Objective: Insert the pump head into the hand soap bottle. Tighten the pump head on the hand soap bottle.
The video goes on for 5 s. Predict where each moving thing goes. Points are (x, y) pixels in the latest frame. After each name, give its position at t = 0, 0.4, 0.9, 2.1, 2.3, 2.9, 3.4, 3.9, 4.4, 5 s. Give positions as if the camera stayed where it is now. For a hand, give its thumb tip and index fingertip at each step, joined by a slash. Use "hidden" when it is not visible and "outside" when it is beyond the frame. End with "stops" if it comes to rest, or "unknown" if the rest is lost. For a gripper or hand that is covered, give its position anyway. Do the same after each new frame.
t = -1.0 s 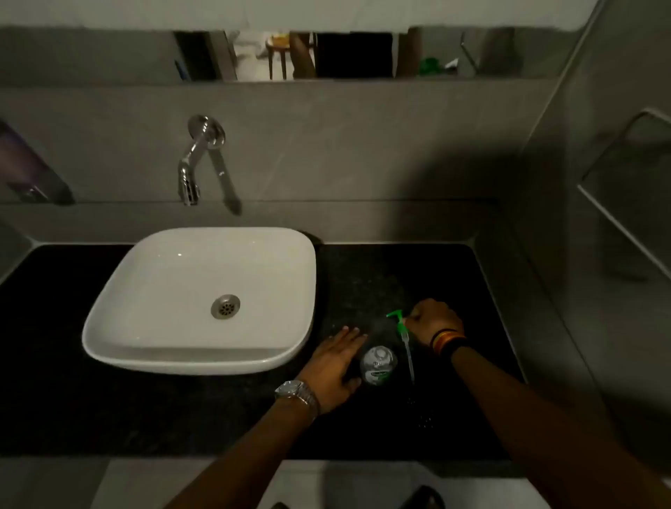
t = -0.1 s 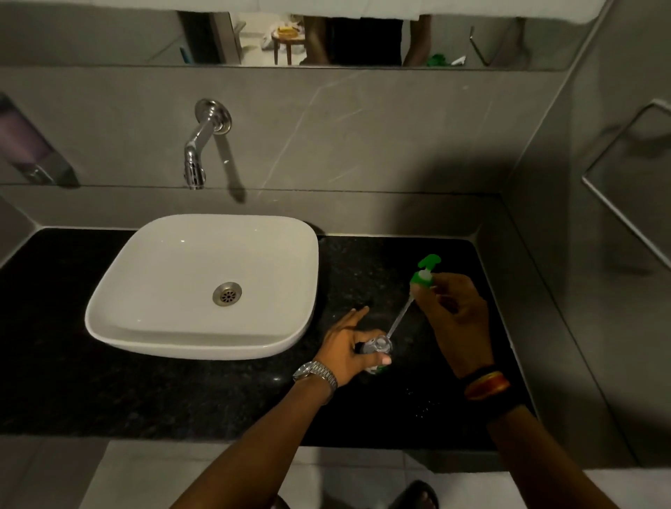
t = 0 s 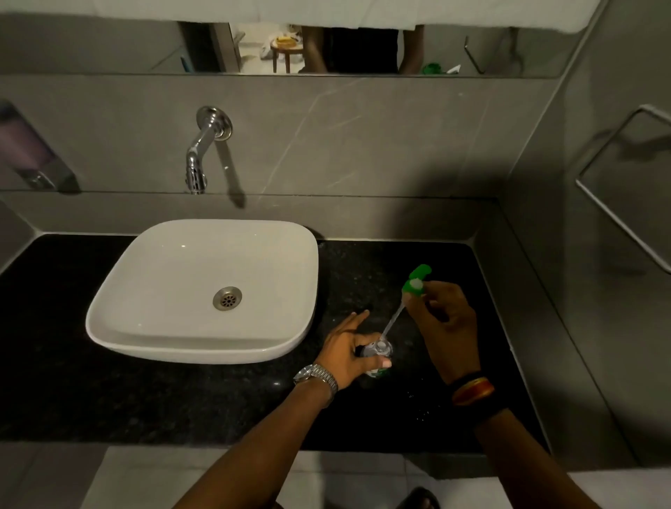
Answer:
green pump head with dip tube: (413, 288) (410, 300) (381, 338) (382, 338) (381, 340) (385, 337) (385, 341) (381, 339) (382, 337) (381, 333)
right hand: (407, 295)/(411, 287) (404, 312)/(411, 301) (380, 350)/(392, 318) (381, 350)/(385, 340) (385, 354)/(380, 338) (369, 346)/(386, 338) (378, 355)/(380, 334) (374, 352)/(389, 341) (375, 352)/(384, 332) (377, 340)/(379, 324)

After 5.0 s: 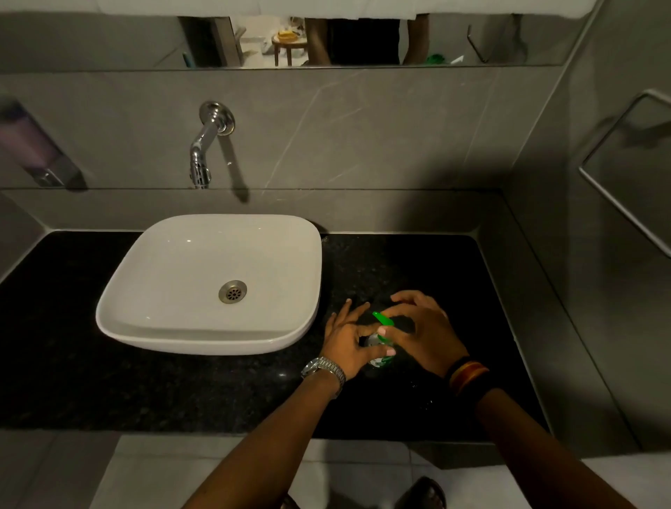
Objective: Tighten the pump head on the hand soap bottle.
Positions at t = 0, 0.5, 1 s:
green pump head with dip tube: (385, 323) (388, 336) (390, 336)
right hand: (380, 330)/(382, 314) (391, 323)/(383, 331) (392, 336)/(385, 343)

